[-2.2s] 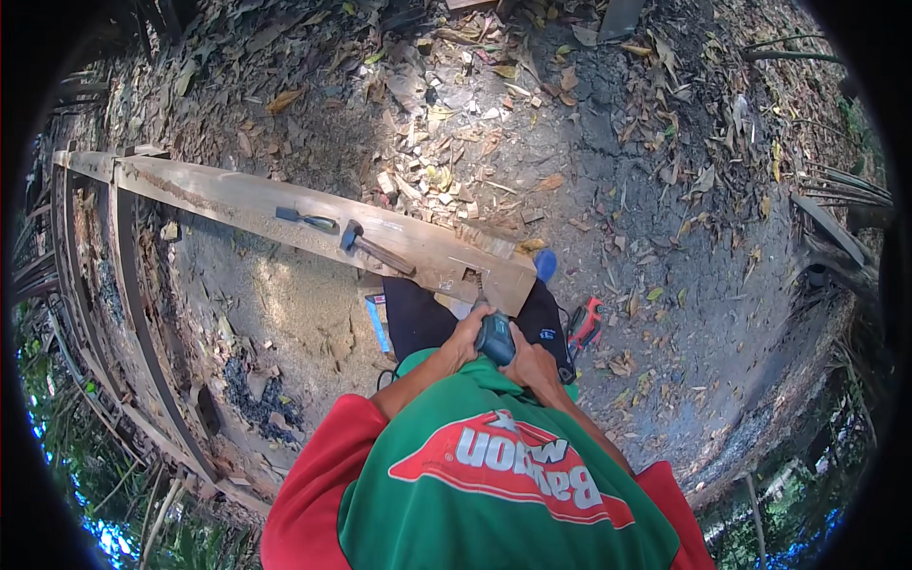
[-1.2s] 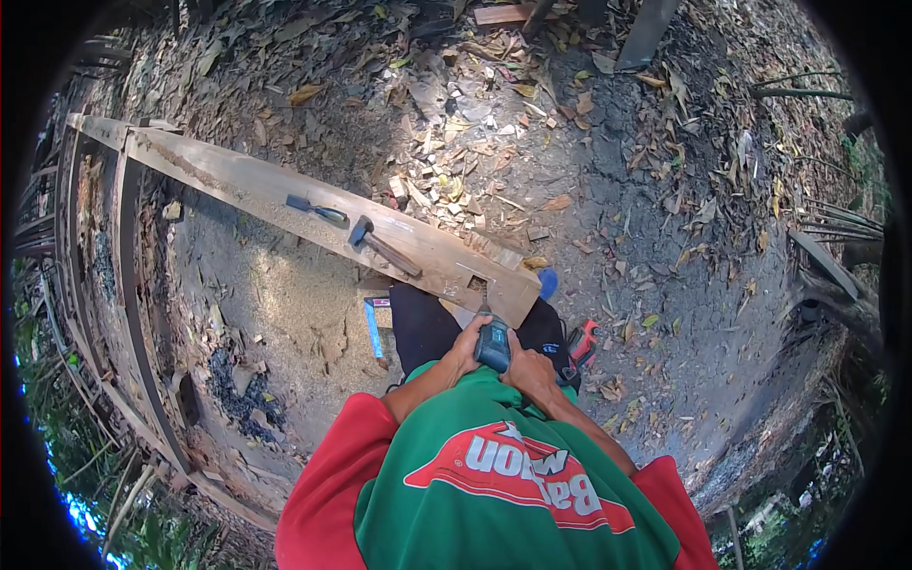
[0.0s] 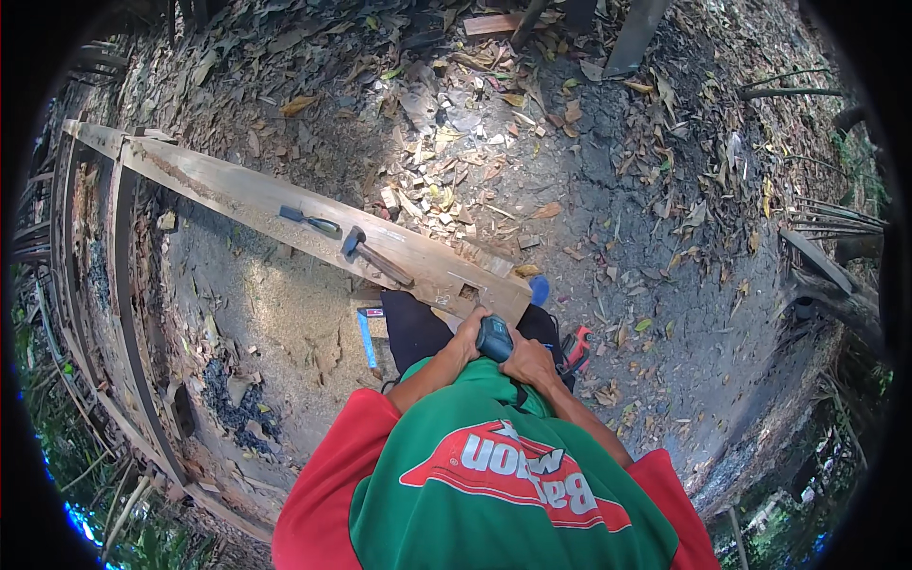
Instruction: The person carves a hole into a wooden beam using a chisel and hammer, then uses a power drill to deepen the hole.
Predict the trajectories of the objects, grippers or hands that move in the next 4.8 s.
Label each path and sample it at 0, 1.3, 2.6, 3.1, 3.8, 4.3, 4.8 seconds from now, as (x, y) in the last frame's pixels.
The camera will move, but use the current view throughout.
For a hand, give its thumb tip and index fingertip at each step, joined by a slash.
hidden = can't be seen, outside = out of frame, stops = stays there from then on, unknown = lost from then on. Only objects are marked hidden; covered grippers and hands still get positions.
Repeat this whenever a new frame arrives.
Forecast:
right hand: (504, 368)/(515, 326) (500, 368)/(513, 329) (502, 364)/(511, 325) (501, 368)/(511, 326) (503, 356)/(509, 317) (491, 381)/(509, 335) (485, 383)/(505, 339)

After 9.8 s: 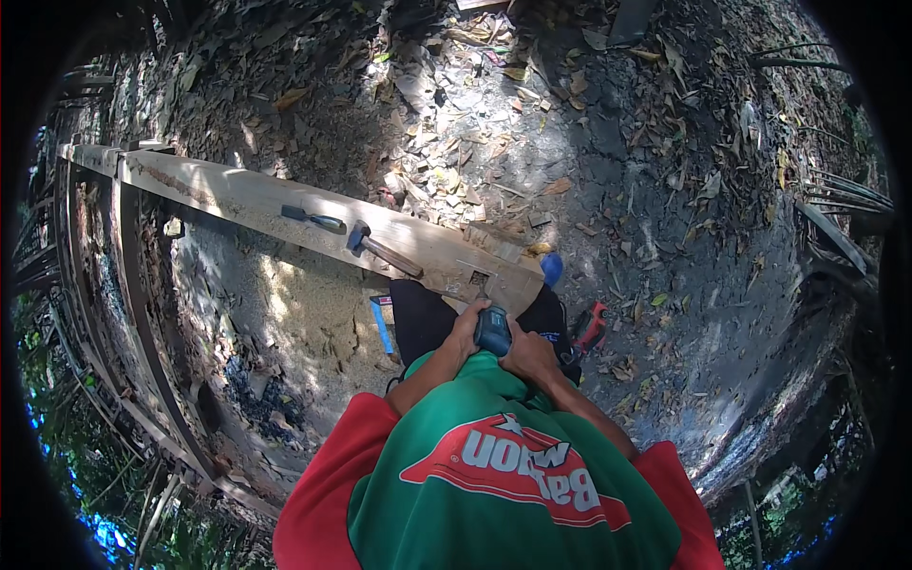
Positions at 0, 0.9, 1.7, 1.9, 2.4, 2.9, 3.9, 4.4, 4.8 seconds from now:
right hand: (506, 361)/(516, 318) (506, 359)/(517, 317) (504, 360)/(516, 319) (504, 360)/(516, 319) (505, 360)/(515, 318) (506, 359)/(515, 318) (507, 351)/(510, 309) (501, 381)/(520, 332) (495, 378)/(516, 332)

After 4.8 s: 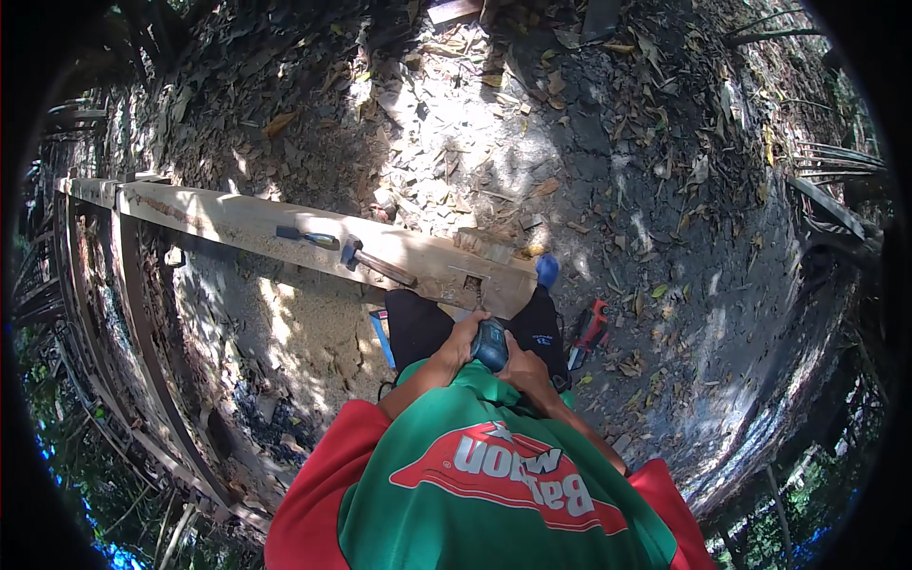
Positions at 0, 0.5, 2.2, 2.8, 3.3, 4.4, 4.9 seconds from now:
right hand: (493, 378)/(512, 331) (491, 379)/(511, 331) (492, 377)/(507, 328) (493, 376)/(507, 326) (493, 373)/(507, 325) (504, 360)/(505, 317) (497, 379)/(507, 331)

